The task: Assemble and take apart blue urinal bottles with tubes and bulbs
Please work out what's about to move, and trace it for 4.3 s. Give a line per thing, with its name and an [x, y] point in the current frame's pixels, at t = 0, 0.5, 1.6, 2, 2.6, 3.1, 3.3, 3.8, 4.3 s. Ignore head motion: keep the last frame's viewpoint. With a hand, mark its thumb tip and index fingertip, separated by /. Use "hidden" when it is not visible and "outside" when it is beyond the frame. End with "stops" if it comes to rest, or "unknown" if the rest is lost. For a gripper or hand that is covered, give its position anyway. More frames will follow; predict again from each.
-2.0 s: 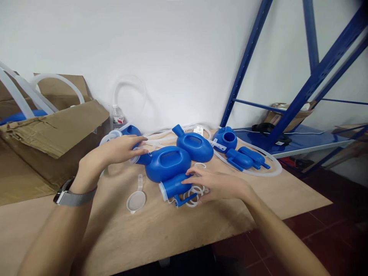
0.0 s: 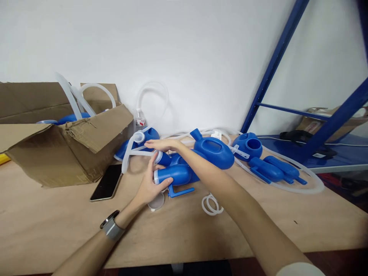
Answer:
blue bulb with hook handle: [174, 176] [172, 176] [173, 173] [171, 166] [170, 151] [172, 149] [173, 147] [176, 146] [176, 148]
translucent corrugated tube: [161, 142] [157, 143] [169, 118] [158, 117] [147, 135] [155, 131] [163, 130] [184, 120] [164, 107]
left hand: [171, 176]/[156, 152] [170, 177]/[158, 152] [169, 175]/[161, 154] [167, 168]/[161, 151] [168, 145]/[166, 142] [173, 143]/[167, 132] [170, 142]/[158, 130] [173, 144]/[156, 130] [173, 145]/[158, 129]
right hand: [141, 144]/[144, 145] [164, 144]/[162, 135] [171, 119]/[172, 116] [159, 118]/[152, 117] [151, 137]/[145, 134] [159, 128]/[154, 123] [168, 127]/[166, 126] [195, 119]/[192, 117] [161, 117]/[154, 115]

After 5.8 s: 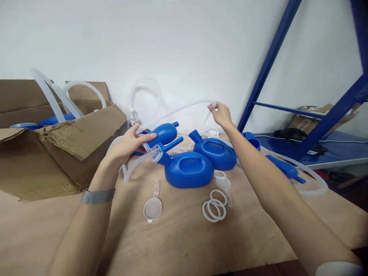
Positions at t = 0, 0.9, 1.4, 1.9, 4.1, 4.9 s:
blue bulb with hook handle: [162, 135] [163, 139] [158, 127] [156, 127] hidden [174, 125]
translucent corrugated tube: [194, 103] [198, 55] [199, 69] hidden [166, 174] [182, 184]
left hand: [158, 134]/[150, 128] [163, 139]/[150, 130] [153, 129]/[146, 127] [150, 127]/[145, 128] unknown
right hand: [209, 105]/[209, 108] [216, 48]/[223, 42] [218, 75]/[229, 69] unknown

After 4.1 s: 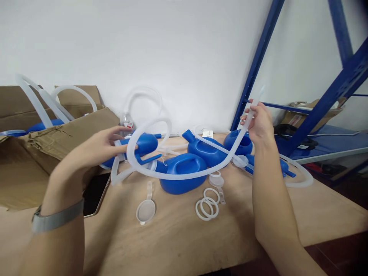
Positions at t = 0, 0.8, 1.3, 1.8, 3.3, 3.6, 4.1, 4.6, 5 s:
blue bulb with hook handle: hidden [162, 126] [166, 130] hidden [153, 142] [153, 145] [150, 141] [143, 138] [150, 141]
translucent corrugated tube: [160, 176] [176, 185] [177, 188] [142, 198] [137, 212] [132, 208] [123, 226] [113, 227] [142, 263]
right hand: [250, 109]/[250, 102] [235, 117]/[239, 114] [254, 97]/[254, 94] [183, 133]/[178, 128] [189, 129]/[198, 142] [187, 128]/[200, 143] [184, 136]/[182, 140] [182, 131]/[174, 132] [178, 135]/[172, 133]

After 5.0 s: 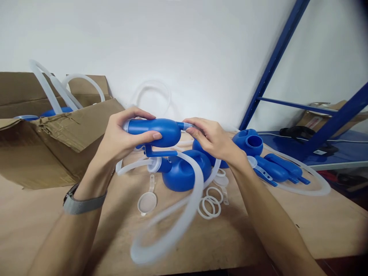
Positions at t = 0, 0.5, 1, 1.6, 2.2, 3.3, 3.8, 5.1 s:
blue bulb with hook handle: [155, 132] [158, 130] [135, 113] [145, 119] [150, 121] [151, 123] [148, 122] [107, 102]
translucent corrugated tube: [141, 254] [120, 199] [120, 195] [118, 202] [120, 195] [125, 191] [119, 194] [175, 178]
left hand: [163, 133]/[153, 120] [168, 137]/[154, 119] [138, 112]/[127, 105] [151, 121]/[140, 108] [158, 126]/[144, 111] [160, 131]/[148, 112] [153, 126]/[142, 108] [106, 95]/[96, 93]
right hand: [186, 127]/[179, 126] [186, 124]/[179, 122] [188, 119]/[181, 131] [191, 110]/[177, 122] [185, 115]/[185, 130] [183, 113]/[181, 133] [182, 115]/[171, 121] [197, 153]/[193, 135]

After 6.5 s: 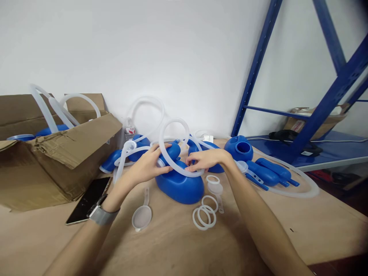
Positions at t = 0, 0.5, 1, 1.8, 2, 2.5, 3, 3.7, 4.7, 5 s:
blue bulb with hook handle: [171, 153] [180, 167] [179, 156] [151, 137] [152, 136] [155, 132] stops
translucent corrugated tube: [174, 166] [197, 196] [193, 184] [147, 157] [146, 155] [144, 155] [169, 172] [160, 171] [139, 132] [139, 132]
blue urinal bottle: [181, 185] [184, 211] [186, 188] [157, 160] [156, 158] [157, 154] [161, 154] [159, 153] [155, 147] [155, 147]
blue urinal bottle: [208, 155] [208, 155] [208, 155] [208, 155] [208, 155] [208, 155] [209, 156] [216, 150] [236, 164] [214, 171]
small white ring: [213, 179] [213, 179] [213, 179] [213, 179] [213, 179] [213, 179] [213, 179] [213, 179] [198, 180] [151, 152]
left hand: [172, 166]/[173, 145] [175, 183]/[187, 158] [175, 169]/[183, 152] [142, 148]/[141, 135] [154, 151]/[146, 137] [167, 166]/[155, 150] [162, 165]/[154, 148] [155, 162]/[151, 149] [200, 180]/[195, 181] [163, 150]/[150, 156]
right hand: [184, 174]/[187, 171] [198, 193]/[196, 184] [190, 181]/[188, 170] [158, 170]/[152, 157] [158, 167]/[153, 154] [162, 162]/[161, 147] [206, 154]/[206, 147] [215, 141]/[214, 135] [218, 152]/[210, 141] [197, 160]/[193, 152]

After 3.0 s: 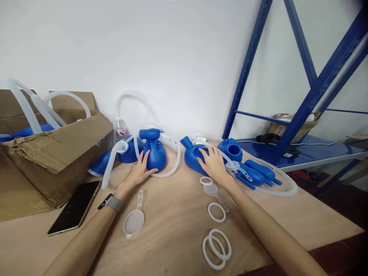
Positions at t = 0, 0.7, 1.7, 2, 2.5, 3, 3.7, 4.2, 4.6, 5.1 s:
translucent corrugated tube: [162, 175] [154, 174] [132, 134] stops
blue urinal bottle: [154, 156] [152, 155] [149, 150] stops
blue urinal bottle: [202, 158] [205, 152] [219, 165] [201, 171] [188, 175] [187, 176] [184, 175] [185, 175] [185, 176] [189, 175]
small white ring: [206, 181] [206, 181] [191, 181] [145, 154] [157, 159] [157, 163] [156, 167] [156, 167] [155, 166] [165, 162]
left hand: [156, 167]/[147, 150] [148, 164]/[144, 151] [193, 182]/[188, 183] [157, 152]/[144, 159] [169, 161]/[165, 154] [169, 153]/[163, 163] [166, 149]/[169, 161] [163, 145]/[170, 159] [156, 145]/[159, 154] [177, 163]/[174, 160]
right hand: [199, 156]/[198, 149] [207, 144]/[206, 138] [210, 154]/[203, 144] [190, 162]/[186, 154] [180, 169]/[177, 161] [177, 169]/[174, 161] [177, 173]/[173, 163] [177, 172]/[174, 162] [178, 171]/[174, 159] [215, 194]/[210, 172]

